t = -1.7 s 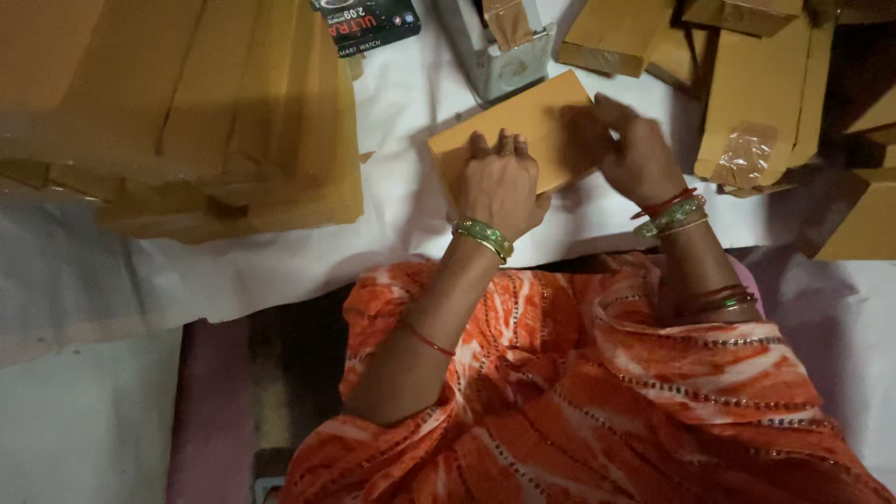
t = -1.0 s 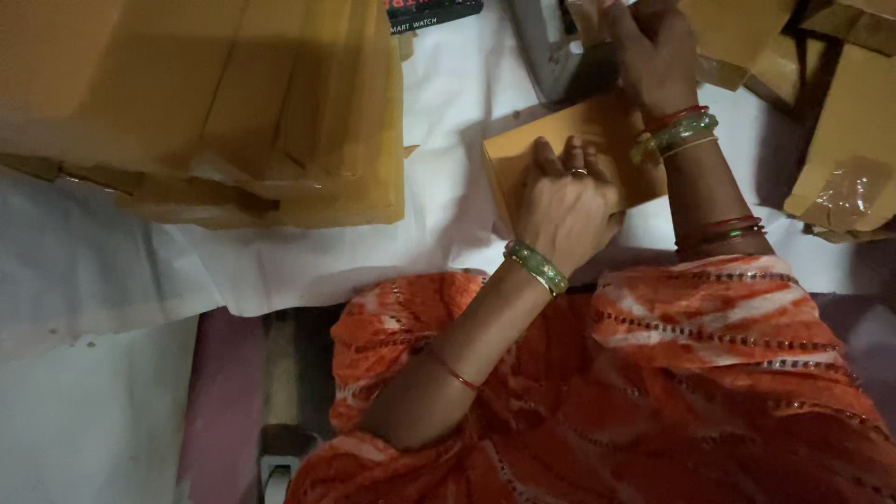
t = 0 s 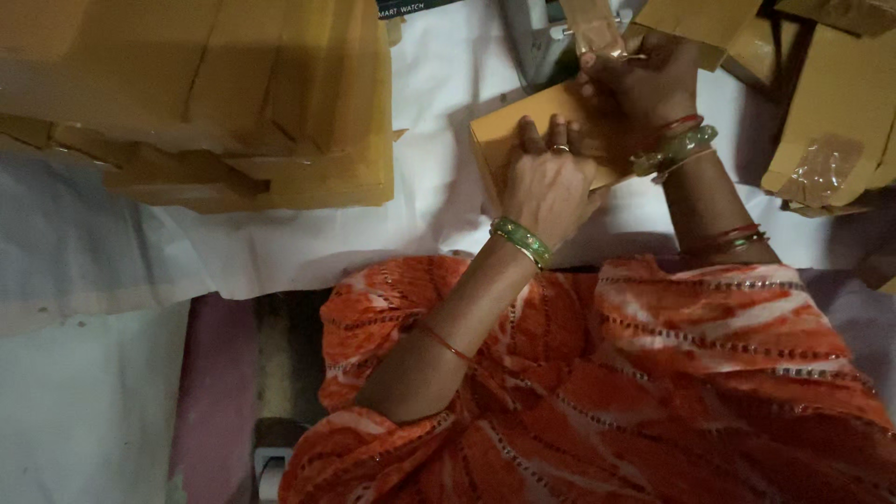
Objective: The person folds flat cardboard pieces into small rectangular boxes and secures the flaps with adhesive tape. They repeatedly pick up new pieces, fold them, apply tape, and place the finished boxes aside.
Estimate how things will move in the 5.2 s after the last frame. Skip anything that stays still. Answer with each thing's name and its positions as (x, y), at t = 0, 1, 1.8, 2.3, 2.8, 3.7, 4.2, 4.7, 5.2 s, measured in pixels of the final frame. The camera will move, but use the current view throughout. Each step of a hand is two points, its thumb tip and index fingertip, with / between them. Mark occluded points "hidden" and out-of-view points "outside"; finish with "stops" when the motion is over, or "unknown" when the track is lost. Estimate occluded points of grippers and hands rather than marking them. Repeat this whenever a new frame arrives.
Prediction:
folded tan cardboard box: (560, 143) (573, 136) (574, 139) (574, 141) (569, 140) (562, 136) (575, 157) (594, 155) (572, 162)
piece of brown adhesive tape: (599, 39) (590, 99) hidden hidden (578, 133) (571, 134) (580, 137) (583, 147) (585, 158)
left hand: (607, 195)/(581, 187) (586, 177)/(565, 54) (583, 191)/(564, 76) (582, 204)/(516, 60) (568, 206)/(514, 75) (533, 182)/(511, 161) (486, 173)/(514, 155) (508, 206)/(520, 171) (518, 187)/(509, 177)
right hand: (591, 59)/(614, 66) (589, 128)/(583, 75) (581, 103)/(661, 32) (533, 138)/(631, 35) (599, 77)/(702, 18) (621, 108)/(625, 109) (706, 123)/(672, 112) (531, 182)/(524, 127) (599, 125)/(620, 75)

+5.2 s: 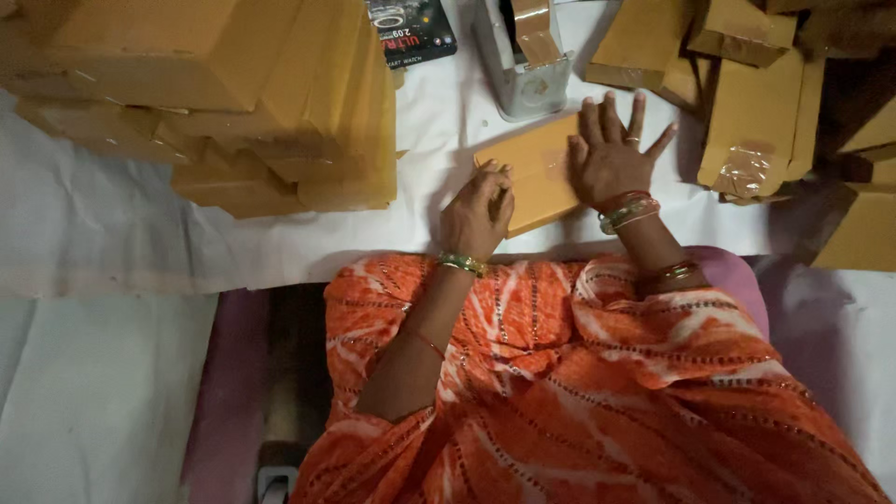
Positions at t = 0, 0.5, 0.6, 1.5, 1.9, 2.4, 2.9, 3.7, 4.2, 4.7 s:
folded tan cardboard box: (553, 168) (557, 168) (560, 167) (562, 167) (551, 165) (560, 168) (559, 168) (559, 153) (567, 154) (570, 155)
left hand: (508, 188)/(501, 179) (510, 191)/(491, 155) (506, 192)/(476, 151) (493, 170)/(471, 147) (492, 169)/(472, 143) (493, 172)/(474, 144) (495, 165)/(477, 140) (504, 169)/(480, 154) (505, 171)/(482, 141) (503, 163)/(484, 138)
right hand: (575, 138)/(590, 98) (566, 143)/(584, 103) (569, 140)/(604, 94) (503, 166)/(545, 117) (570, 130)/(605, 87) (511, 161)/(516, 115) (617, 120)/(622, 127) (598, 151)/(615, 110) (562, 148)/(564, 108) (519, 159)/(519, 116)

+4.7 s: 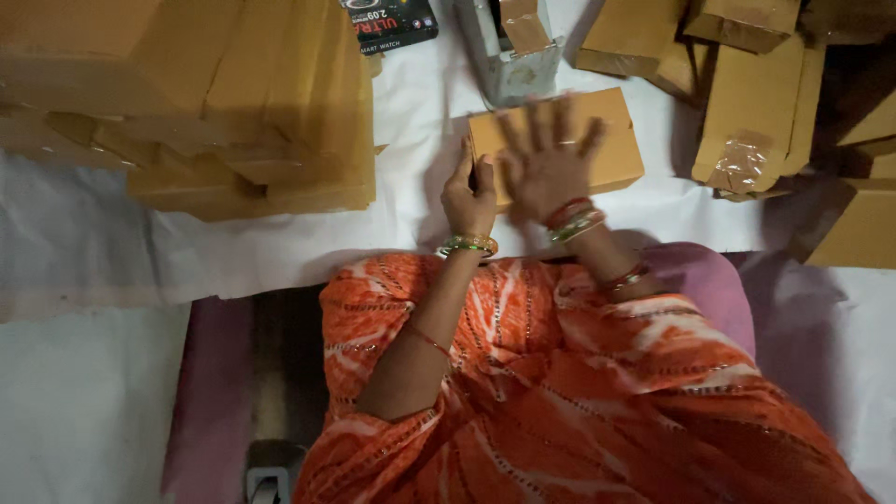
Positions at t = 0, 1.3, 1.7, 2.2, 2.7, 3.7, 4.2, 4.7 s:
folded tan cardboard box: (556, 148) (555, 127) (555, 129) (550, 131) (558, 106) (553, 127) (553, 131) (550, 134)
left hand: (486, 158)/(466, 132) (490, 125)/(480, 117) (502, 131)/(472, 117) (505, 134)/(464, 117) (462, 98)/(463, 110) (504, 149)/(461, 83) (500, 131)/(459, 100) (503, 143)/(460, 97)
right hand: (503, 154)/(502, 109) (626, 110)/(615, 94) (633, 106)/(618, 104) (620, 109)/(604, 109) (616, 122)/(627, 79) (629, 104)/(612, 89) (622, 97)/(602, 102) (614, 110)/(601, 112)

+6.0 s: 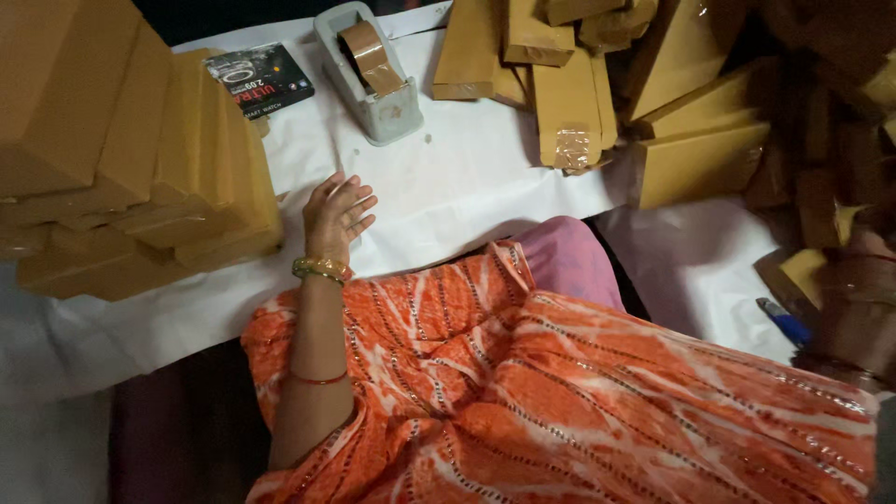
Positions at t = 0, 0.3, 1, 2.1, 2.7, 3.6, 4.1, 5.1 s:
tan cardboard box blank with taped flap: (571, 105) (571, 105) (566, 106) (522, 85) (314, 158) (352, 181) (365, 184) (359, 192)
left hand: (352, 182)/(344, 175) (368, 191)/(349, 181) (386, 195)/(371, 181) (389, 182)/(374, 169) (303, 167)/(304, 151) (320, 145)/(314, 126) (326, 150)/(310, 113) (342, 171)/(351, 134)

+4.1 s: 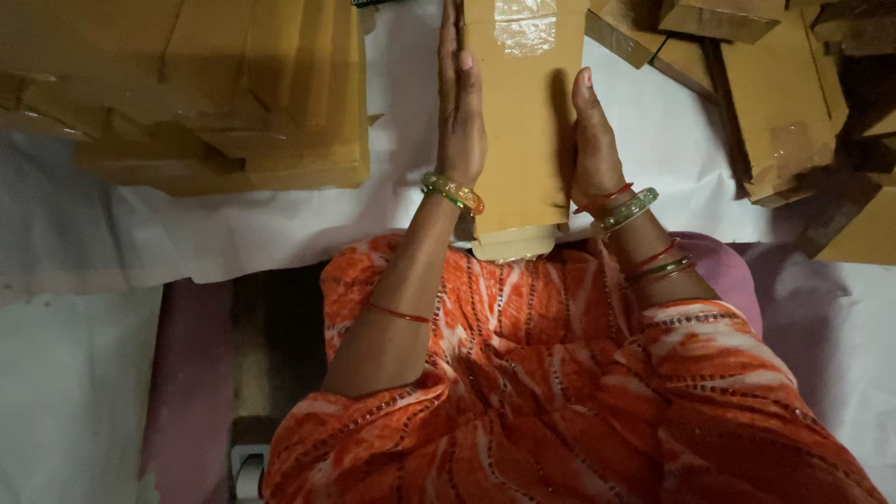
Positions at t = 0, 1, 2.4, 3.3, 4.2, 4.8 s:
tan cardboard box blank with taped flap: (524, 115) (510, 124) (539, 88) (553, 63) (559, 68) (533, 100)
left hand: (465, 61)/(451, 10) (486, 92)/(490, 48) (559, 164)/(498, 32) (555, 121)/(457, 16) (533, 110)/(459, 26) (471, 71)/(478, 41)
right hand: (589, 72)/(541, 58) (526, 83)/(534, 67) (531, 130)/(532, 55) (582, 81)/(663, 21) (581, 112)/(705, 44) (588, 102)/(594, 55)

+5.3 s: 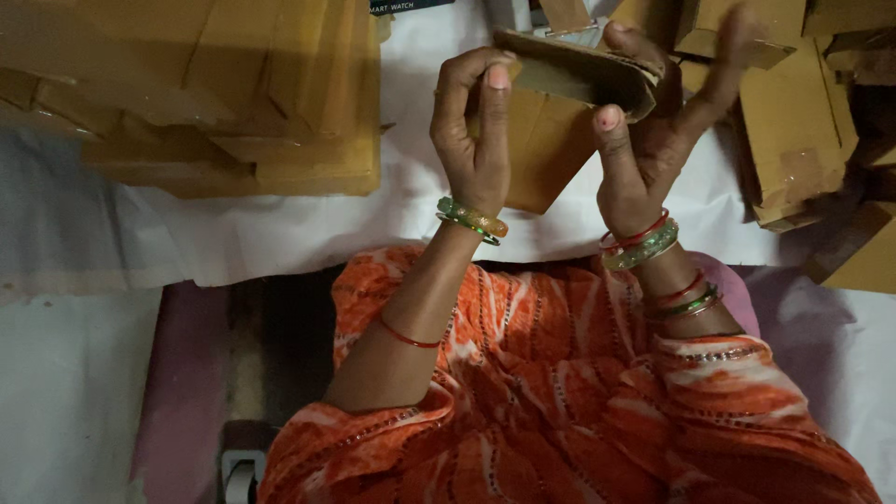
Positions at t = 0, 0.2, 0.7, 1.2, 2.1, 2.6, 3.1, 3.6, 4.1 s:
tan cardboard box blank with taped flap: (557, 123) (558, 125) (554, 133) (551, 138) (543, 139) (535, 143) (532, 142) (539, 194) (586, 146)
left hand: (500, 78)/(507, 66) (503, 85)/(510, 75) (505, 85)/(515, 70) (512, 90)/(513, 73) (505, 99)/(506, 60) (505, 97)/(502, 82) (512, 95)/(510, 71) (508, 114)/(506, 89) (492, 129)/(503, 151)
right hand: (605, 117)/(702, 38) (623, 128)/(640, 56) (633, 98)/(646, 45) (644, 112)/(605, 89) (591, 124)/(586, 106) (533, 170)/(571, 112) (541, 151)/(582, 116) (601, 85)/(572, 72) (636, 114)/(604, 95)

